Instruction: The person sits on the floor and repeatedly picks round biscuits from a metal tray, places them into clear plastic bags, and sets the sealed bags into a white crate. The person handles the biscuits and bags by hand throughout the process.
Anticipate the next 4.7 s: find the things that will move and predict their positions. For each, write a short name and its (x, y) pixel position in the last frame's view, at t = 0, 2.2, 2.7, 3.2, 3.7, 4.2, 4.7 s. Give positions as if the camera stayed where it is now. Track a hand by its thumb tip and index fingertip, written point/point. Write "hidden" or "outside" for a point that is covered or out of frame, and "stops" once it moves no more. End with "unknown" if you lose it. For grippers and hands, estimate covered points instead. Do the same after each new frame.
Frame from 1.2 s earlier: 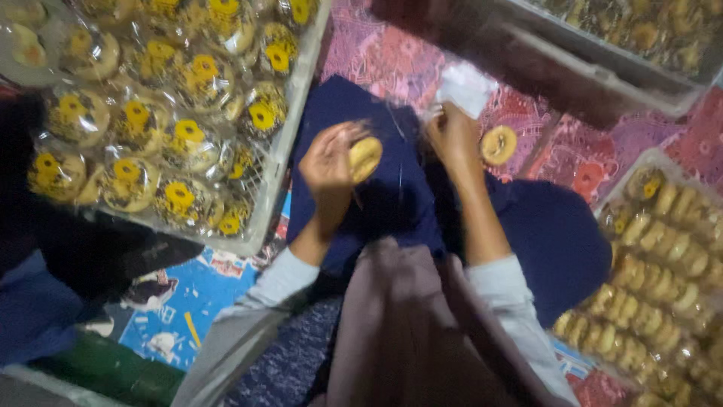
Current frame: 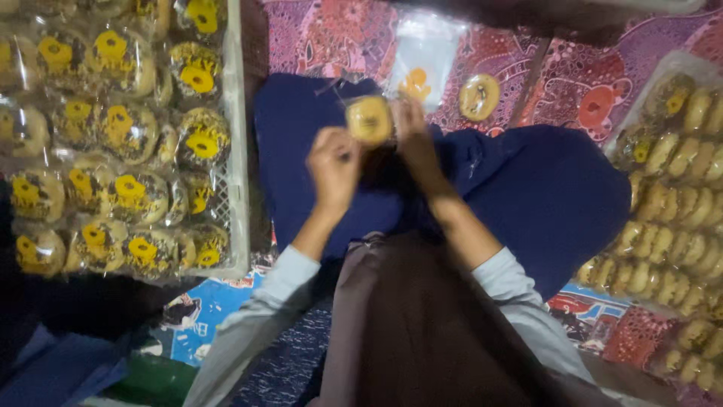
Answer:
bagged ring biscuit: (369, 120) (476, 97) stops
sprinkled ring biscuit: hidden outside (418, 43) (380, 38) (312, 173) (328, 170) (327, 173)
clear plastic bag with yellow logo: hidden (340, 13) (337, 12) (379, 32) (311, 168) (322, 168) (323, 167)
left hand: (357, 148)/(356, 148) outside (309, 9)/outside (389, 98)/(376, 49) (291, 150)/(301, 144) (307, 162)/(310, 150) (304, 155)/(306, 145)
right hand: (396, 113)/(393, 98) outside (417, 58)/(441, 21) (391, 77)/(410, 35) (331, 162)/(327, 157) (325, 128)/(308, 97) (319, 137)/(306, 111)

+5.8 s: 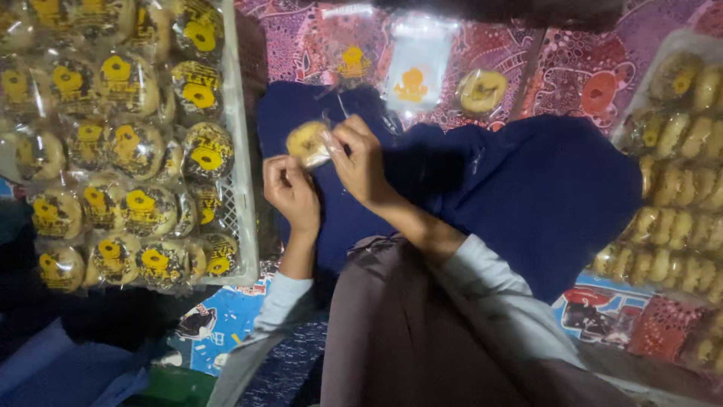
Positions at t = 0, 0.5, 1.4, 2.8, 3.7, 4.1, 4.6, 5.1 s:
bagged ring biscuit: (482, 90) (482, 90) (487, 43) outside hidden hidden hidden hidden
sprinkled ring biscuit: (308, 142) (419, 97) (482, 70) outside hidden hidden hidden hidden
clear plastic bag with yellow logo: (311, 142) (419, 97) (481, 72) outside hidden hidden hidden hidden
left hand: (289, 155)/(295, 166) (392, 110)/(390, 106) (478, 82)/(459, 38) (685, 90)/(670, 87) (670, 148)/(675, 126) (404, 36)/(401, 33) outside (391, 65)/(391, 58)
right hand: (327, 134)/(336, 143) (430, 94)/(432, 80) (525, 77)/(515, 68) outside (710, 142)/outside (722, 134)/outside (507, 115)/(511, 93) (417, 77)/(414, 69)

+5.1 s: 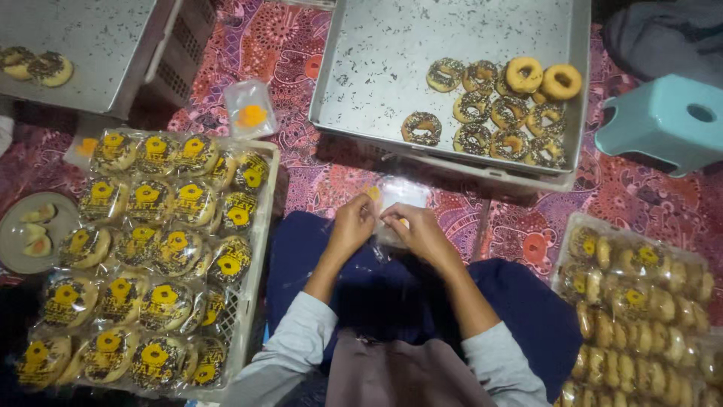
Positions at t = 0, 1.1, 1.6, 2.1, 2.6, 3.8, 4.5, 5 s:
sprinkled ring biscuit: (421, 129) (421, 129) (431, 123) (399, 183) (354, 232) (325, 267) (335, 245) (457, 222)
clear plastic bag with yellow logo: (377, 208) (353, 173) (352, 168) (388, 167) (350, 229) (326, 258) (336, 246) (457, 221)
left hand: (372, 211)/(372, 207) (338, 165)/(346, 164) (324, 155)/(350, 153) (375, 175)/(391, 159) (341, 240)/(342, 231) (284, 251)/(291, 244) (324, 251)/(324, 256) (408, 198)/(406, 194)
right hand: (390, 220)/(388, 215) (444, 140)/(461, 108) (420, 156)/(433, 114) (399, 201)/(416, 169) (365, 238)/(363, 228) (327, 260)/(319, 245) (360, 246)/(360, 244) (465, 210)/(482, 197)

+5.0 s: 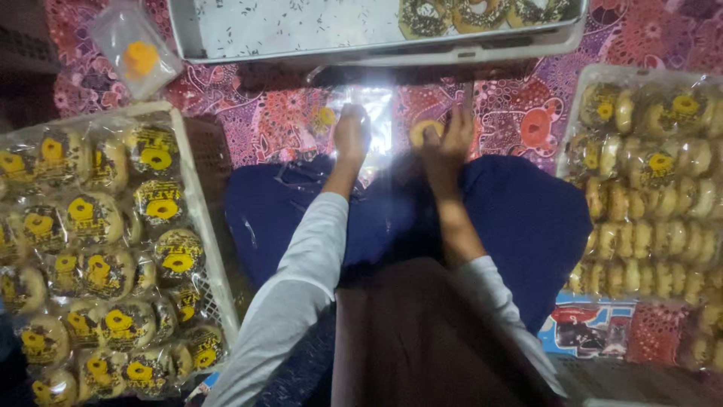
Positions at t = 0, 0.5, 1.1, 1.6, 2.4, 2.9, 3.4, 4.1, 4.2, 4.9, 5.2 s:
sprinkled ring biscuit: outside outside outside outside outside outside (356, 92) (303, 153) (303, 181) (273, 248) (278, 242)
clear plastic bag with yellow logo: hidden (369, 150) (368, 181) (372, 176) (335, 119) (241, 88) (229, 88) (268, 159) (269, 189) (255, 264) (263, 251)
left hand: (366, 115)/(363, 110) (353, 132)/(348, 128) (368, 160)/(368, 153) (345, 152)/(347, 145) (330, 157)/(314, 105) (195, 79)/(215, 71) (196, 85)/(206, 64) (327, 221)/(285, 181) (296, 222)/(286, 203) (241, 233)/(249, 222) (227, 244)/(232, 232)
right hand: (431, 122)/(451, 101) (377, 138)/(371, 134) (406, 156)/(419, 114) (402, 163)/(393, 145) (351, 148)/(358, 119) outside (328, 114)/(324, 59) (312, 186)/(298, 142) (307, 206)/(293, 171) (236, 253)/(211, 247) (288, 197)/(280, 181)

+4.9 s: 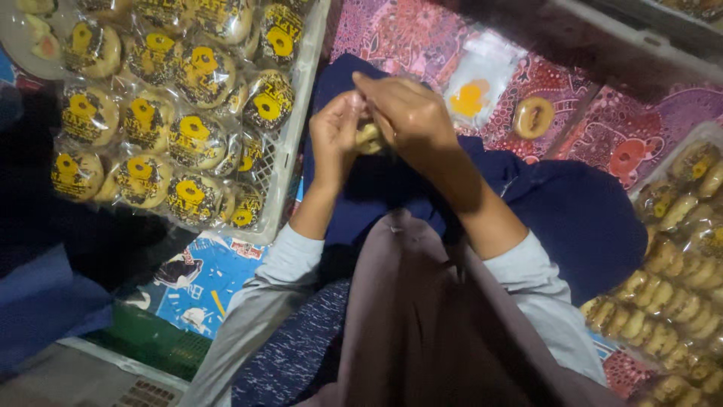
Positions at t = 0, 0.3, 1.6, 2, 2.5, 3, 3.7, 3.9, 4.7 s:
sprinkled ring biscuit: (533, 116) (533, 116) (533, 116) (533, 116) (533, 116) (533, 116) (533, 116) (548, 131) (666, 246)
clear plastic bag with yellow logo: (533, 116) (533, 116) (533, 116) (533, 116) (533, 116) (533, 116) (533, 116) (548, 131) (666, 246)
sprinkled ring biscuit: (368, 136) (371, 134) hidden hidden (381, 171) (380, 171) (481, 125) (547, 113) (716, 251)
clear plastic bag with yellow logo: (368, 132) (373, 128) hidden hidden (379, 159) (379, 161) (478, 125) (545, 113) (696, 246)
left hand: (362, 98)/(371, 93) (348, 100)/(354, 93) (320, 159)/(305, 135) (322, 169)/(311, 135) (369, 158)/(357, 133) (367, 142)/(369, 141) (449, 129)/(442, 132) (489, 110)/(485, 109) (608, 144)/(633, 122)
right hand: (374, 105)/(365, 81) (423, 88)/(423, 68) (389, 106)/(401, 73) (380, 172)/(384, 133) (389, 156)/(390, 135) (403, 143)/(398, 148) (482, 123)/(485, 110) (542, 112)/(542, 103) (677, 255)/(710, 258)

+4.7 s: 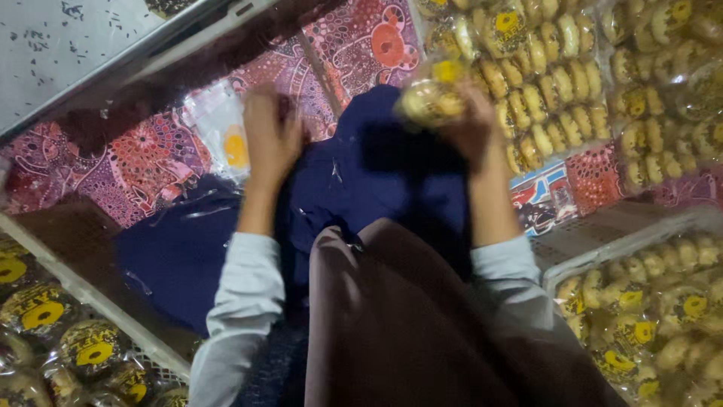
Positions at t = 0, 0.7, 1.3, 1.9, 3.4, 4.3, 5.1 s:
sprinkled ring biscuit: hidden hidden outside outside (133, 187) (160, 340) (174, 318)
clear plastic bag with yellow logo: hidden hidden (155, 187) (130, 189) (67, 215) (142, 354) (157, 318)
left hand: (294, 118)/(278, 94) (215, 140)/(212, 130) (141, 193)/(120, 174) (124, 184)/(102, 168) (65, 229)/(97, 166) (127, 331)/(131, 315) (121, 332)/(135, 316)
right hand: (437, 109)/(453, 86) (421, 66)/(454, 20) (145, 188)/(139, 182) (194, 224)/(166, 214) (116, 240)/(68, 204) (108, 366)/(75, 377) (153, 298)/(149, 301)

